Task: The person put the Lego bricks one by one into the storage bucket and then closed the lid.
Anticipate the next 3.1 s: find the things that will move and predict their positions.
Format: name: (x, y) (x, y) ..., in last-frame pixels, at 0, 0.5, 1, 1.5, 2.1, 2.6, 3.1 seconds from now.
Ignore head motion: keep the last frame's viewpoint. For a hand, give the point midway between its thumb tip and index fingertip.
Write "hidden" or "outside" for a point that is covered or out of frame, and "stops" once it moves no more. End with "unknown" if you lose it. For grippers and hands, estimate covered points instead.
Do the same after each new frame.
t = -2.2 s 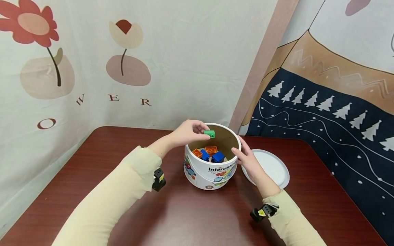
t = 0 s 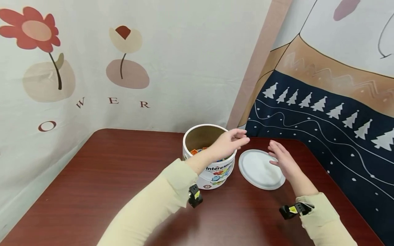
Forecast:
white round bucket lid: (262, 169) (262, 169) (262, 169) (262, 169) (268, 171) (280, 163) hidden
left hand: (243, 137) (253, 151) (244, 159) (243, 163) (247, 164) (257, 160) unknown
right hand: (266, 141) (276, 149) (280, 155) (277, 158) (285, 164) unknown

